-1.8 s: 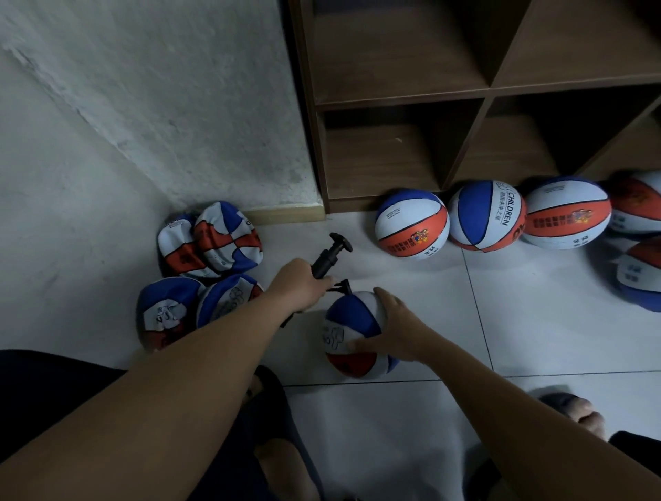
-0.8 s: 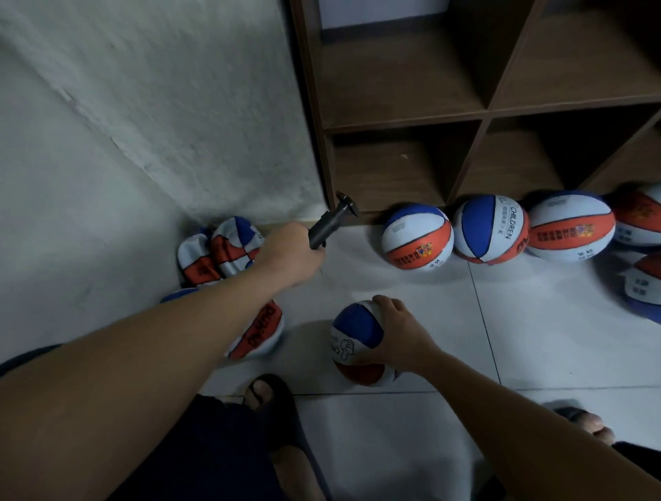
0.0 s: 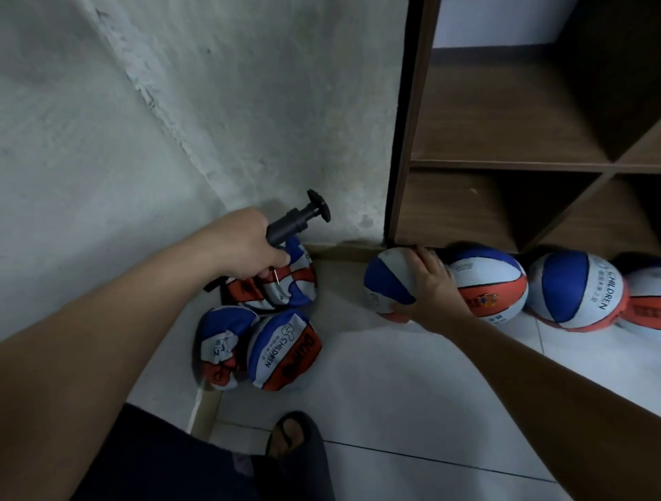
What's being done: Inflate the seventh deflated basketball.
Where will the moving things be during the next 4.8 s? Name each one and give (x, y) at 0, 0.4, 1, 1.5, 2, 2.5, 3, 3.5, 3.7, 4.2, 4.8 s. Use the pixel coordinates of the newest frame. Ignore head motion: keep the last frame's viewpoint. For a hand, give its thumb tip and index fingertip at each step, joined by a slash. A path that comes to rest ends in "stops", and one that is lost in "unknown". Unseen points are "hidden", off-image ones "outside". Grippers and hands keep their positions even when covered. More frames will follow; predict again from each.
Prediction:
black hand pump: (277, 230) (242, 219) (213, 217) (225, 214) (281, 198) (400, 259) (443, 274) (437, 266) (439, 261) (455, 275) (469, 291)
red, white and blue basketball: (401, 284) (405, 280) (413, 271) stops
crumpled red, white and blue basketball: (289, 275) (289, 275) (282, 272) (290, 274) (343, 318) (426, 372) (465, 378) (465, 368) (469, 363) (477, 366) (493, 372)
left hand: (288, 258)/(273, 258) (257, 244)/(244, 240) (225, 239)/(205, 241) (234, 241)/(218, 239) (293, 225)/(278, 230) (420, 277)/(398, 288) (464, 292)/(447, 310) (453, 283)/(430, 298) (457, 279)/(432, 298) (465, 292)/(446, 311) (478, 298)/(461, 309)
right hand: (389, 306)/(406, 248) (354, 298)/(349, 261) (296, 264)/(282, 230) (308, 266)/(299, 234) (339, 286)/(346, 278) (405, 356)/(419, 316) (434, 342)/(452, 333) (436, 335)/(452, 324) (438, 330)/(455, 321) (440, 329)/(462, 328) (458, 320)/(474, 332)

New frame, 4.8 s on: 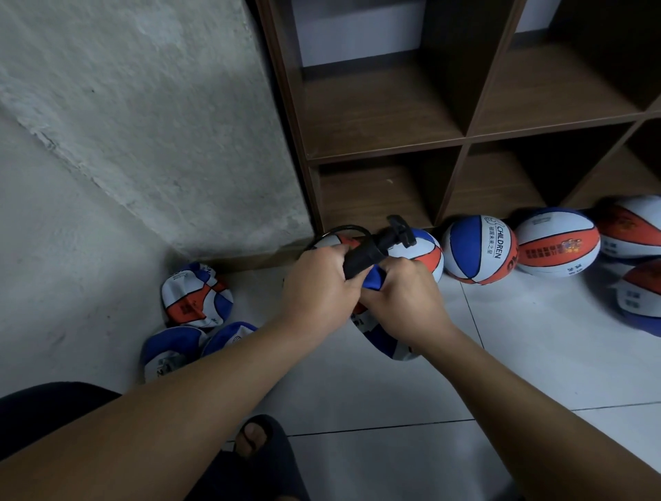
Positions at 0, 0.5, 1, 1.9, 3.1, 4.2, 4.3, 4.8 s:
black hand pump: (359, 257) (345, 253) (344, 299) (349, 328) (334, 321) (335, 318) (339, 321) (352, 328)
crumpled red, white and blue basketball: (384, 318) (384, 322) (386, 371) (355, 359) stops
left hand: (367, 261)/(356, 274) (365, 262)/(338, 281) (351, 313)/(332, 313) (351, 350)/(332, 345) (333, 337)/(324, 335) (331, 333)/(322, 335) (336, 333)/(323, 337) (342, 337)/(330, 338)
right hand: (359, 285)/(374, 292) (356, 310)/(379, 297) (370, 366)/(377, 340) (368, 300)/(375, 327) (402, 295)/(401, 310) (423, 295)/(424, 308) (428, 295)/(427, 308) (382, 312)/(381, 330)

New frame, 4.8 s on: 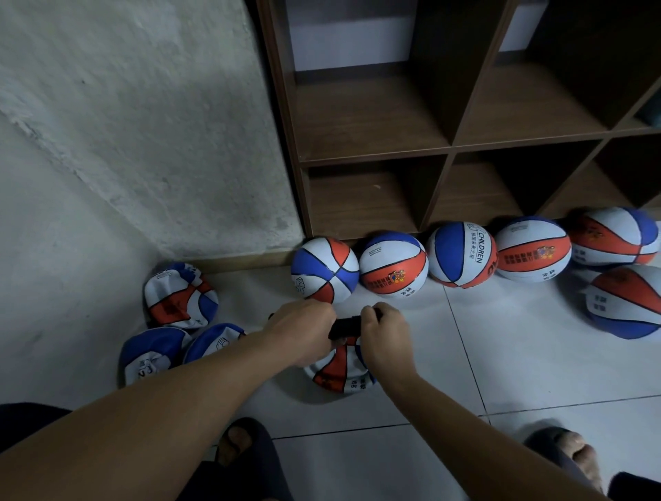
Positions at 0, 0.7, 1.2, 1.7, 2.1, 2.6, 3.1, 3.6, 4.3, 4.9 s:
black hand pump: (341, 327) (330, 314) (344, 318) (337, 312) (348, 323) (341, 315) (345, 320) (347, 320) (349, 327) (329, 315)
left hand: (331, 337)/(319, 338) (325, 331)/(314, 332) (340, 332)/(323, 328) (328, 324)/(317, 328) (335, 333)/(323, 333) (335, 329)/(324, 324) (339, 330)/(322, 331) (339, 333)/(325, 331) (337, 331)/(323, 333) (327, 331)/(312, 333)
right hand: (371, 313)/(369, 330) (407, 293)/(412, 305) (368, 304)/(365, 319) (418, 286)/(421, 296) (376, 309)/(374, 325) (402, 288)/(401, 299) (388, 303)/(385, 317) (379, 298)/(375, 311) (381, 311)/(378, 326) (413, 290)/(417, 300)

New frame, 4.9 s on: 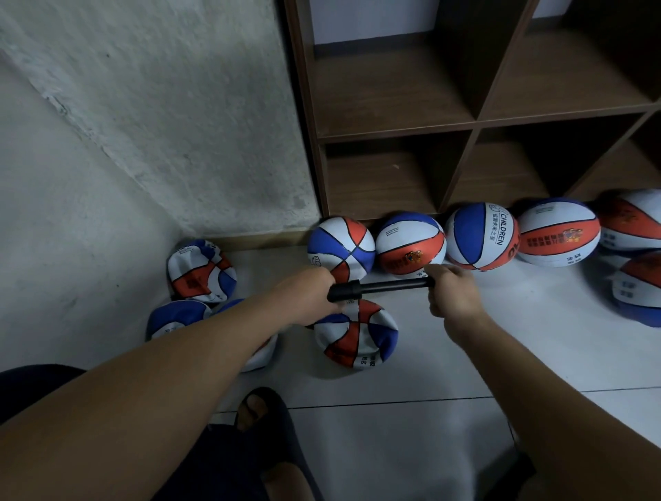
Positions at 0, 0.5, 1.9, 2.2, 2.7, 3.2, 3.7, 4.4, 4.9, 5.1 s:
black hand pump: (345, 291) (363, 304) (357, 302) (347, 295) (355, 299) (350, 296) (350, 296) (357, 297) stops
right hand: (430, 269)/(433, 279) (391, 293)/(388, 307) (382, 282)/(378, 301) (429, 273)/(430, 284) (386, 284)/(384, 301) (396, 277)/(400, 291) (417, 278)/(418, 288) (390, 282)/(390, 294) (413, 282)/(409, 293) (387, 291)/(387, 304)

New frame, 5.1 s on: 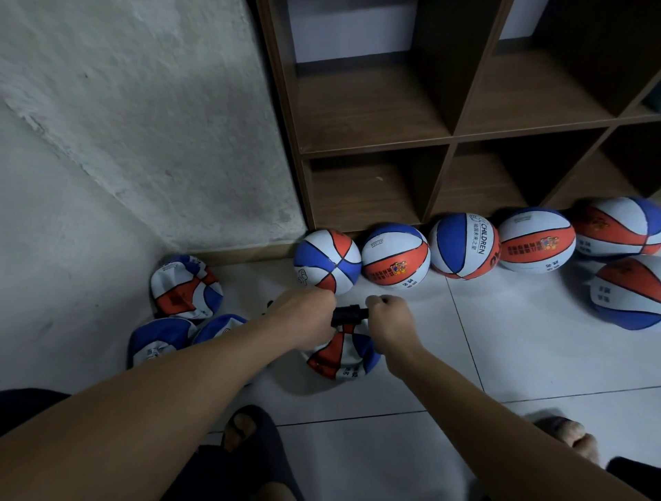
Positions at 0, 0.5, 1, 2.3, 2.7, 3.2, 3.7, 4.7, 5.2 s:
black hand pump: (344, 315) (336, 310) (342, 314) (345, 319) (343, 313) (339, 310) (342, 311) (343, 317) (331, 303)
right hand: (372, 303)/(372, 316) (401, 294)/(400, 303) (380, 301)/(378, 314) (367, 308)/(367, 321) (374, 298)/(375, 315) (391, 290)/(385, 304) (363, 290)/(362, 309) (364, 302)/(361, 315) (413, 277)/(416, 290)

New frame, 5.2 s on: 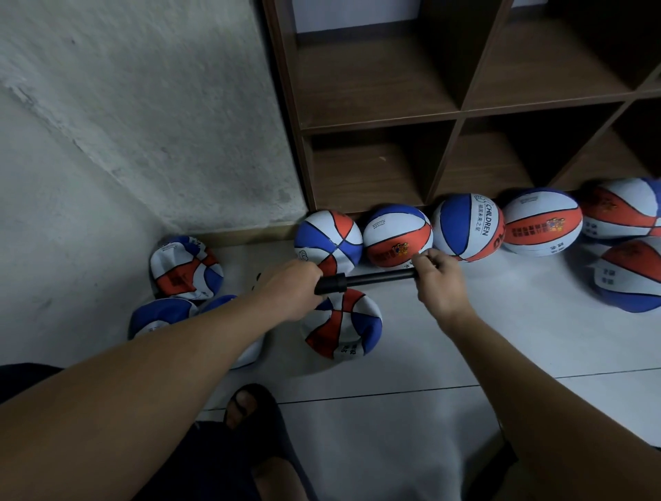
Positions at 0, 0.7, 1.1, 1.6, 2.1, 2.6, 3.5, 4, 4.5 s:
black hand pump: (332, 283) (343, 296) (331, 289) (344, 295) (337, 289) (343, 297) (339, 292) (342, 300) (334, 294)
left hand: (322, 293)/(312, 299) (331, 302)/(321, 304) (319, 301)/(307, 306) (335, 302)/(323, 303) (327, 298)/(315, 298) (330, 301)/(319, 303) (330, 300)/(314, 302) (324, 305)/(319, 307) (323, 301)/(309, 303)
right hand: (416, 257)/(418, 270) (366, 281)/(361, 294) (412, 270)/(411, 285) (374, 276)/(371, 288) (388, 273)/(388, 285) (383, 282)/(382, 296) (416, 276)/(416, 285) (367, 282)/(360, 297) (399, 280)/(402, 294)

